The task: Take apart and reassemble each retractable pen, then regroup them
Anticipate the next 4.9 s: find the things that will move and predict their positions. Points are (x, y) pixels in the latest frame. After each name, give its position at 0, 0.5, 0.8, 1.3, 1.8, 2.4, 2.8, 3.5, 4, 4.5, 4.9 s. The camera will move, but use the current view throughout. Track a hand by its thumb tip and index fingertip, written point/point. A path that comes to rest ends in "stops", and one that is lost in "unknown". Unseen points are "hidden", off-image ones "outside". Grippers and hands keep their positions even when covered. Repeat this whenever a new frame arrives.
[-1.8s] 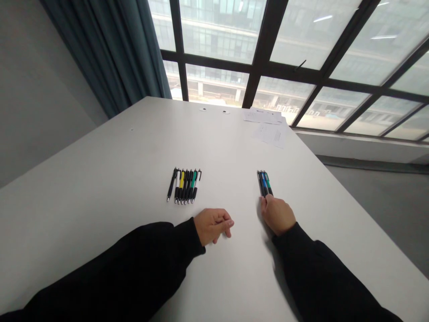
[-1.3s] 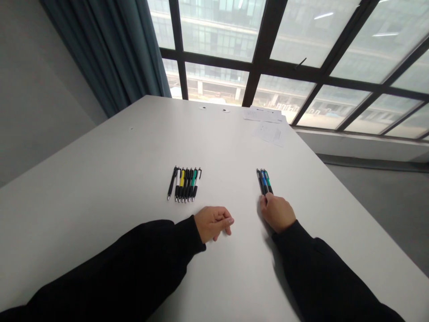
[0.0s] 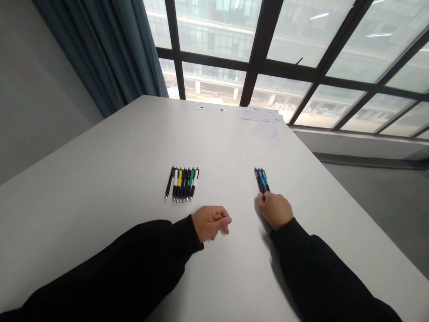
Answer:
white pen with black grip: (194, 182) (194, 182) (195, 182) (208, 186) (226, 213) (227, 202) (227, 203) (227, 204) stops
left hand: (232, 219)/(228, 224) (212, 206)/(210, 205) (196, 194)/(190, 194) (199, 195)/(195, 198) (211, 215)/(209, 213) (207, 200)/(209, 199) (206, 198)/(206, 205) (206, 199)/(205, 210) (206, 198)/(202, 214) (206, 199)/(198, 217) (208, 201)/(203, 218)
right hand: (262, 195)/(265, 202) (258, 197)/(265, 206) (254, 200)/(263, 209) (248, 204)/(256, 210) (249, 208)/(247, 209) (252, 205)/(251, 208) (252, 205)/(252, 209) (252, 204)/(252, 212) (251, 205)/(253, 216) stops

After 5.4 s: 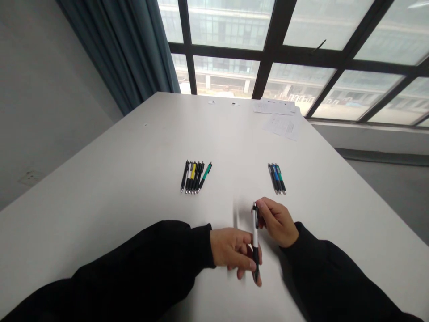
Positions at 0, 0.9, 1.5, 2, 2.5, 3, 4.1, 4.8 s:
white pen with black grip: (255, 240) (219, 219) (219, 213) (219, 214) (219, 213) (218, 214) (217, 199) (213, 199)
silver pen tip cone: hidden hidden (247, 217) (247, 216) (246, 216) (245, 218) (245, 196) (239, 194)
left hand: (261, 265)/(257, 259) (245, 217)/(236, 230) (239, 208)/(228, 229) (239, 209)/(233, 233) (239, 208)/(234, 233) (246, 224)/(242, 215) (240, 204)/(235, 207) (240, 209)/(233, 208)
right hand: (259, 203)/(256, 216) (250, 218)/(248, 227) (248, 218)/(245, 224) (245, 222)/(245, 216) (247, 219)/(246, 219) (245, 222)/(245, 220) (250, 214)/(248, 202) (249, 204)/(243, 194)

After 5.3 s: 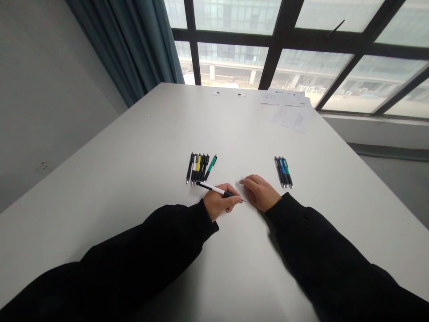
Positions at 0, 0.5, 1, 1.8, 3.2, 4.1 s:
small pen spring: hidden hidden hidden (244, 197) (245, 189) (244, 188)
right hand: (247, 187)/(238, 184) (253, 188)/(243, 184) (250, 183)/(243, 181) (250, 196)/(247, 195) (249, 191)/(248, 190) (249, 189)/(248, 188)

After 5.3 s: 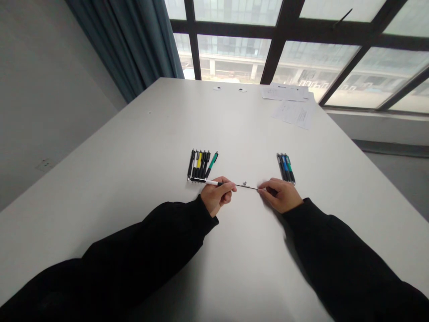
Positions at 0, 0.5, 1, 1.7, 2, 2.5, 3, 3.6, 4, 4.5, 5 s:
white pen with black grip: (211, 182) (214, 183) (222, 188) (229, 189) (242, 192) (245, 192) (246, 189) stops
left hand: (235, 184)/(230, 188) (239, 184)/(233, 188) (246, 196)/(245, 194) (243, 196)/(240, 185) (232, 195)/(231, 189) (231, 191)/(233, 187) (230, 187)/(233, 187) (228, 186)/(231, 186) (228, 187)/(230, 186) (228, 187)/(228, 189) (226, 186)/(227, 187)
right hand: (261, 190)/(259, 190) (260, 189)/(259, 189) (247, 201)/(246, 197) (250, 195)/(251, 197) (262, 196)/(264, 199) (262, 197)/(260, 195) (262, 193)/(261, 191) (264, 192)/(263, 190) stops

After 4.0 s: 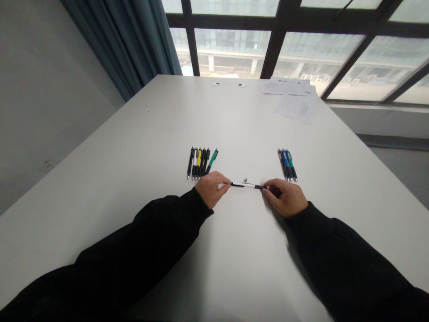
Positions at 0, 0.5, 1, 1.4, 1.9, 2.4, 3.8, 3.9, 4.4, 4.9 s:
white pen with black grip: (249, 186) (248, 186) (248, 185) (248, 185) (249, 185) (241, 207) (240, 218) (239, 221) (242, 218) (243, 216)
thin pen ink refill: (247, 184) (247, 184) (247, 184) (247, 184) (247, 184) (247, 184) (270, 185) (268, 188) (256, 193) hidden
left hand: (229, 184)/(231, 184) (229, 184)/(229, 186) (227, 183)/(228, 185) (227, 182)/(227, 184) (224, 184)/(226, 184) (245, 193)/(246, 197) (248, 216)/(248, 213) (248, 216)/(249, 214) (252, 215)/(252, 214) (252, 212)/(251, 211)
right hand: (265, 190)/(265, 187) (268, 190)/(266, 188) (267, 190)/(266, 186) (267, 190)/(266, 187) (267, 191)/(266, 186) (263, 199)/(262, 200) (285, 177)/(280, 177) (282, 178)/(277, 179) (260, 195)/(257, 189) (258, 189)/(254, 183)

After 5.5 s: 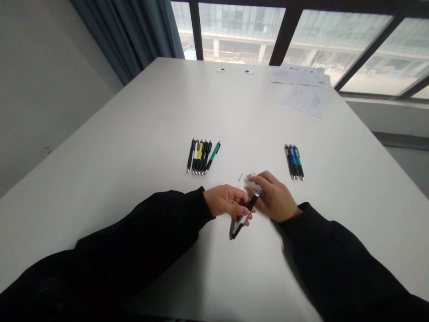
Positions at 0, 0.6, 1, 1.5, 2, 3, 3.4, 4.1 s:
small pen spring: (240, 177) (246, 180) (250, 182) (255, 184) (255, 186) hidden hidden hidden
right hand: (251, 189)/(247, 182) (240, 195)/(237, 190) (248, 190)/(245, 189) (265, 183)/(260, 180) (260, 181)/(256, 181) (258, 190)/(251, 184) (260, 182)/(255, 182) (259, 192)/(245, 182)

